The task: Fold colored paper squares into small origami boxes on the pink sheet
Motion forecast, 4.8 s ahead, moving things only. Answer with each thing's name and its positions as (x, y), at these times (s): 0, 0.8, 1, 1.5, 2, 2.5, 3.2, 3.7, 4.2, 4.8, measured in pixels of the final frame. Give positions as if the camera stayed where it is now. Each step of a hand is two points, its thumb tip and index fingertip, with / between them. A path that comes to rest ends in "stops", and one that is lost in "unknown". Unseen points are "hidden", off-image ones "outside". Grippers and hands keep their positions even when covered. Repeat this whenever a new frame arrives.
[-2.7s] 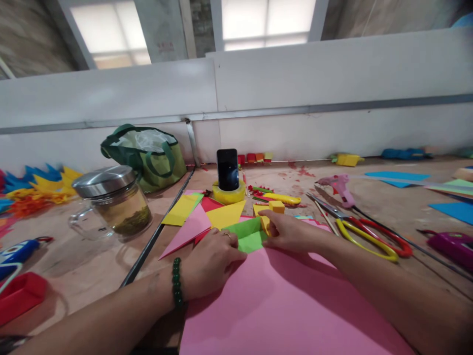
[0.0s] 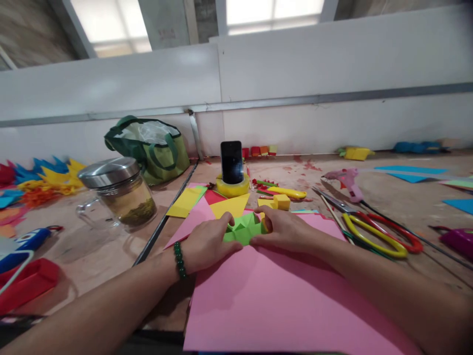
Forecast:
green origami paper: (245, 230) (250, 220) (254, 218) (248, 220) (247, 214) (246, 211) (245, 216) (254, 233) (265, 236) (266, 256)
left hand: (240, 244)/(232, 228) (226, 237)/(230, 239) (228, 239)/(237, 242) (241, 210)/(246, 218) (240, 211)/(243, 221) (237, 210)/(236, 220) (239, 217)/(240, 224) (242, 225)/(238, 233) (243, 216)/(235, 213) (252, 240)/(247, 236)
right hand: (253, 238)/(254, 214) (266, 214)/(261, 209) (267, 215)/(256, 208) (266, 206)/(267, 188) (263, 206)/(266, 213) (271, 202)/(277, 209) (266, 204)/(273, 213) (277, 194)/(265, 193) (266, 235)/(259, 229) (267, 237)/(259, 234)

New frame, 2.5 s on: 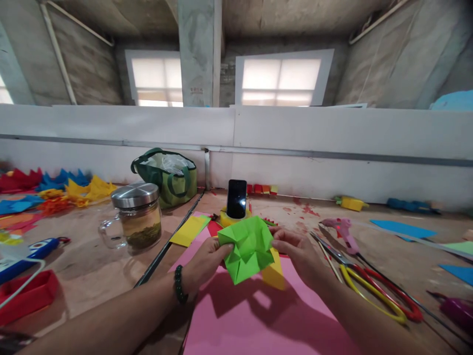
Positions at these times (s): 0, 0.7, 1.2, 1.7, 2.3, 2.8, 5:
green origami paper: (248, 248) (246, 253) (253, 272) (263, 277) (263, 298) (255, 259) (235, 303)
left hand: (239, 246)/(237, 256) (241, 253)/(240, 261) (243, 262)/(238, 270) (244, 252)/(237, 249) (251, 278)/(246, 273) (229, 227)/(238, 233) unknown
right hand: (270, 243)/(275, 251) (266, 244)/(271, 254) (275, 236)/(265, 233) (264, 276)/(258, 269) (264, 277)/(257, 274) (262, 252)/(256, 250) (259, 272)/(242, 270)

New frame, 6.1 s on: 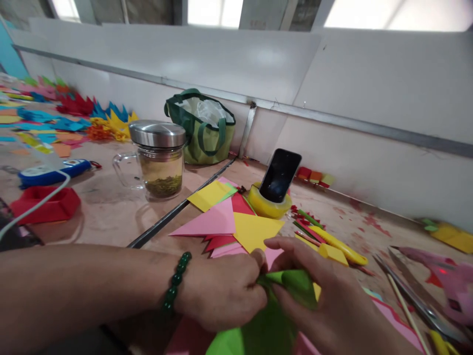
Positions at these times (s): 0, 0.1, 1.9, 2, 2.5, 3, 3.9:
green origami paper: (266, 316) (281, 313) (275, 297) (275, 295) (285, 298) (285, 303) (280, 293)
left hand: (261, 296)/(256, 298) (273, 310)/(268, 295) (285, 252)/(292, 267) (283, 248)/(288, 264) (272, 243)/(281, 249) (288, 258)/(286, 270) (297, 267)/(304, 238)
right hand: (276, 284)/(264, 246) (286, 277)/(267, 244) (304, 244)/(298, 212) (306, 238)/(296, 212) (315, 243)/(307, 236) (295, 257)/(290, 250) (306, 252)/(301, 263)

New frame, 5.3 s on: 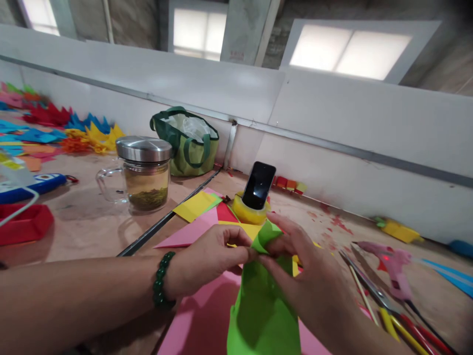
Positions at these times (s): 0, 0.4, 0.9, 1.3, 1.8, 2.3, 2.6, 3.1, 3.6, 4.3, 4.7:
green origami paper: (262, 296) (262, 295) (265, 295) (269, 303) (269, 301) (261, 316) (262, 322) (261, 319) (252, 314) (253, 266) (249, 286)
left hand: (257, 259)/(254, 254) (263, 260)/(264, 255) (258, 263)/(253, 262) (250, 272)/(250, 265) (245, 259)/(250, 259) (241, 277)/(242, 280) (241, 283)/(238, 285) (246, 267)/(246, 269) (250, 271)/(250, 273) (251, 242)/(252, 243) (248, 253)/(252, 255)
right hand: (269, 252)/(266, 216) (276, 248)/(271, 212) (273, 254)/(266, 218) (272, 258)/(258, 222) (272, 248)/(265, 215) (264, 268)/(247, 227) (263, 272)/(247, 227) (262, 259)/(257, 234) (255, 256)/(249, 234) (264, 242)/(264, 239) (257, 251)/(252, 240)

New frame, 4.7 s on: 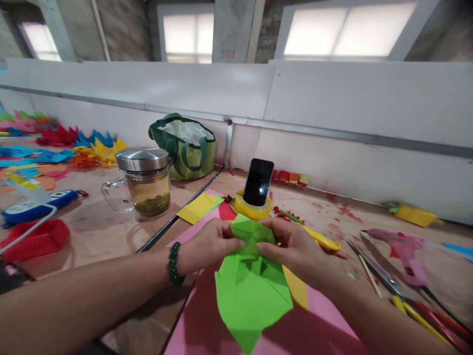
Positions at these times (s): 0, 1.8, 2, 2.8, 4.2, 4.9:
green origami paper: (251, 281) (249, 283) (252, 286) (264, 282) (259, 270) (254, 277)
left hand: (248, 249)/(253, 251) (245, 244)/(250, 249) (245, 245)/(253, 248) (251, 249)/(256, 254) (246, 240)/(243, 249) (244, 231)/(247, 240)
right hand: (256, 247)/(252, 237) (255, 243)/(255, 232) (255, 258)/(249, 250) (258, 244)/(255, 239) (261, 247)/(271, 243) (263, 244)/(259, 246)

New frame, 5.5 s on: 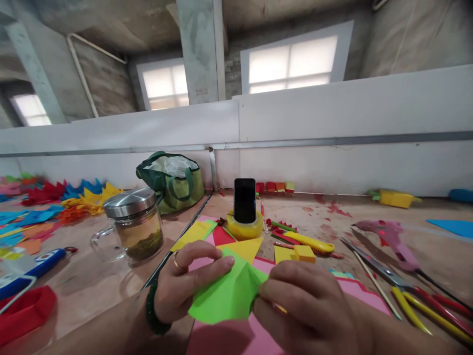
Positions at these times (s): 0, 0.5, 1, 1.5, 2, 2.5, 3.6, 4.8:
green origami paper: (229, 291) (233, 298) (238, 305) (240, 316) (242, 328) (238, 317) (234, 311) (231, 319)
left hand: (214, 276)/(231, 262) (223, 277)/(239, 265) (226, 284)/(240, 262) (228, 288)/(244, 271) (232, 294)/(247, 276) (226, 290)/(240, 268) (223, 272)/(235, 259) (239, 273)/(244, 284)
right hand: (267, 304)/(255, 313) (261, 313)/(255, 316) (269, 315)/(259, 309) (261, 302)/(259, 301) (257, 304)/(258, 305) (258, 299)/(255, 302) (268, 320)/(242, 313) (251, 283)/(249, 291)

